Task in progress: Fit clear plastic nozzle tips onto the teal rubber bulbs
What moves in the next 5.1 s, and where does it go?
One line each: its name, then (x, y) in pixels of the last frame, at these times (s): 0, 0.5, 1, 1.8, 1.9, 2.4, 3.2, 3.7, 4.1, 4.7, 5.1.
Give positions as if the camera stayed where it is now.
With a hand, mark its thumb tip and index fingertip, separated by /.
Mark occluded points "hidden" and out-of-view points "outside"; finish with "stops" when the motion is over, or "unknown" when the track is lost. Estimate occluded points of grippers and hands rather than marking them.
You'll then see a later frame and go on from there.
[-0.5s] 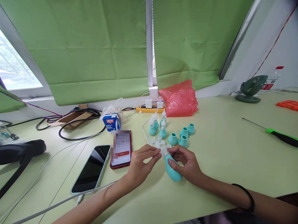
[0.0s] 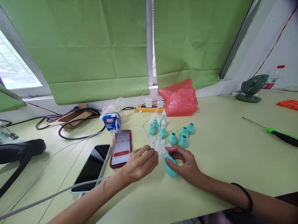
teal rubber bulb: (171, 166) (171, 158) (173, 169) (181, 162) (181, 159) (175, 120) hidden hidden (176, 128) stops
teal rubber bulb: (163, 133) (163, 133) (163, 133) (163, 133) (163, 133) (163, 133) (162, 134) (173, 133) (175, 174) (172, 173) (170, 164)
clear plastic nozzle tip: (162, 151) (167, 145) (156, 167) hidden hidden hidden hidden hidden hidden hidden hidden
clear plastic nozzle tip: (163, 124) (163, 124) (163, 124) (163, 124) (163, 124) (163, 124) (162, 123) (184, 118) (165, 173) (160, 170) (167, 152)
left hand: (156, 157)/(160, 157) (154, 155)/(155, 160) (167, 164)/(155, 174) (158, 158)/(163, 151) (159, 160)/(165, 148) (165, 173)/(172, 158) (165, 175)/(171, 158) (160, 164)/(163, 152) (167, 163)/(158, 179) (155, 158)/(162, 150) (159, 160)/(163, 149)
right hand: (167, 159)/(167, 153) (169, 154)/(168, 149) (164, 175)/(161, 164) (176, 166)/(172, 161) (176, 160)/(171, 154) (172, 119)/(173, 118) (162, 129)/(163, 123) (172, 126)/(171, 127) (163, 185)/(162, 178) (163, 179)/(159, 176) (165, 158)/(163, 160)

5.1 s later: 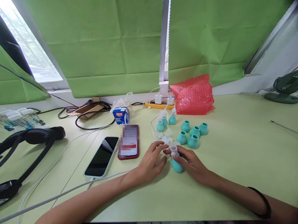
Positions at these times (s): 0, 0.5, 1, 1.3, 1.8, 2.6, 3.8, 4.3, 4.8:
teal rubber bulb: (177, 164) (180, 173) (180, 170) (180, 170) (180, 173) (181, 170) (183, 169) (186, 165) (180, 174)
clear plastic nozzle tip: (174, 151) (172, 157) (172, 154) (171, 153) (170, 155) (172, 152) (173, 151) (177, 148) hidden
left hand: (165, 158)/(169, 147) (168, 160)/(173, 157) (165, 160)/(169, 156) (167, 159)/(167, 158) (168, 162)/(163, 164) (167, 161)/(164, 164) (166, 162)/(170, 159) (162, 154)/(165, 154) (173, 165)/(164, 176)
right hand: (172, 156)/(169, 158) (172, 152)/(171, 166) (172, 150)/(170, 162) (171, 151)/(171, 163) (170, 154)/(171, 164) (172, 150)/(172, 162) (174, 149)/(174, 161) (178, 149)/(176, 157) (167, 180)/(169, 179)

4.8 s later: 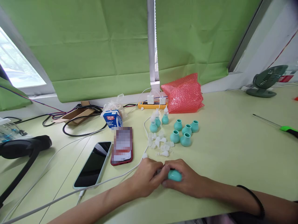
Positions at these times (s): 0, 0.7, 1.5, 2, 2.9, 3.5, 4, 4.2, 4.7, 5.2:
teal rubber bulb: (174, 175) (191, 118) (185, 120) stops
teal rubber bulb: (165, 119) (165, 119) (165, 119) (163, 132) (155, 171) (157, 174) (153, 175) (153, 175) (160, 174) (162, 169)
clear plastic nozzle tip: (166, 111) (166, 111) (166, 111) (165, 123) (162, 162) (157, 155) (155, 156) (155, 155) (155, 157) (155, 157)
left hand: (167, 167)/(158, 179) (162, 162)/(161, 157) (161, 165)/(164, 162) (162, 166)/(166, 158) (165, 169)/(166, 172) (160, 159)/(161, 157) (156, 157)/(160, 162) (157, 158)/(159, 160) (160, 161)/(158, 160) (162, 164)/(160, 158)
right hand: (162, 183)/(163, 181) (187, 118)/(185, 116) (176, 114)/(175, 109) unknown

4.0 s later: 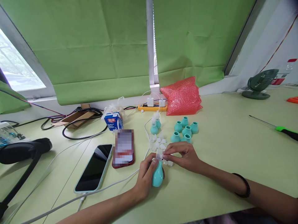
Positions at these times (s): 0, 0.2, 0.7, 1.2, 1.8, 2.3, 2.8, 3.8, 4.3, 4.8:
teal rubber bulb: (158, 175) (158, 175) (165, 174) (167, 169) (168, 170) (164, 167) (163, 164) (159, 161) (153, 161) (160, 177)
clear plastic nozzle tip: (159, 156) (159, 155) (160, 157) (160, 157) (161, 158) (164, 155) (165, 157) (153, 151) (148, 151) (170, 163)
left hand: (159, 158)/(162, 163) (159, 158)/(161, 162) (163, 162)/(161, 161) (165, 165)/(163, 159) (164, 166)/(162, 164) (164, 165)/(163, 156) (165, 165)/(164, 157) (158, 159)/(157, 153) (153, 156)/(155, 153) (171, 176)/(167, 182)
right hand: (165, 158)/(163, 157) (166, 158)/(163, 155) (166, 159)/(163, 158) (164, 160)/(162, 159) (166, 160)/(162, 158) (169, 159)/(167, 160) (171, 158)/(171, 163) (173, 152)/(174, 155) (164, 146)/(161, 147) (161, 169)/(176, 170)

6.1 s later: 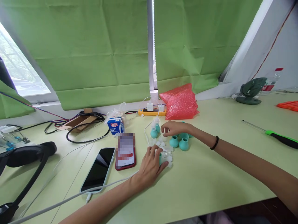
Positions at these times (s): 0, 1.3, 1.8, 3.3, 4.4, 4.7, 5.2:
teal rubber bulb: (161, 160) (159, 156) hidden (168, 130) stops
teal rubber bulb: (154, 134) (193, 156) (209, 170) (178, 168) stops
clear plastic nozzle tip: (154, 125) (194, 134) (204, 147) (169, 152) stops
left hand: (166, 161)/(165, 152) (161, 159)/(163, 152) (172, 123)/(173, 120) (167, 157)/(170, 149) (167, 157)/(172, 156) (166, 157)/(170, 158) (167, 156)/(169, 159)
right hand: (166, 135)/(164, 133) (193, 145)/(195, 149) (204, 157)/(203, 160) (172, 150)/(169, 162) (173, 154)/(171, 162) stops

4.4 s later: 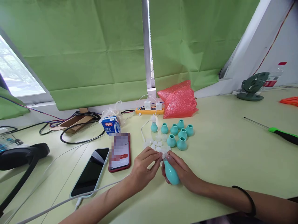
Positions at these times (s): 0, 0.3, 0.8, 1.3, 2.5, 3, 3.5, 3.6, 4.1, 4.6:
teal rubber bulb: (171, 172) (171, 172) (171, 172) (174, 168) (176, 156) (199, 135) (191, 142) stops
teal rubber bulb: (154, 128) (154, 128) (154, 128) (154, 128) (154, 128) (154, 128) (154, 128) (154, 128) (151, 125) (153, 187)
clear plastic nozzle tip: (154, 119) (154, 119) (154, 119) (154, 119) (154, 119) (154, 119) (154, 119) (154, 119) (152, 117) (158, 170)
left hand: (161, 160)/(166, 158) (161, 159)/(165, 160) (161, 158)/(164, 161) (153, 153)/(155, 157) (156, 157)/(153, 156) (152, 159)/(155, 156) (147, 172)/(150, 165) (147, 169)/(151, 165) (151, 165)/(151, 160) (159, 173)/(161, 184)
right hand: (167, 155)/(166, 165) (167, 156)/(165, 164) (166, 156)/(165, 164) (168, 153)/(169, 162) (172, 154)/(173, 153) (195, 131)/(195, 130) (187, 135)/(187, 131) (178, 129)/(178, 122) (151, 118)/(154, 117) (152, 163)/(163, 169)

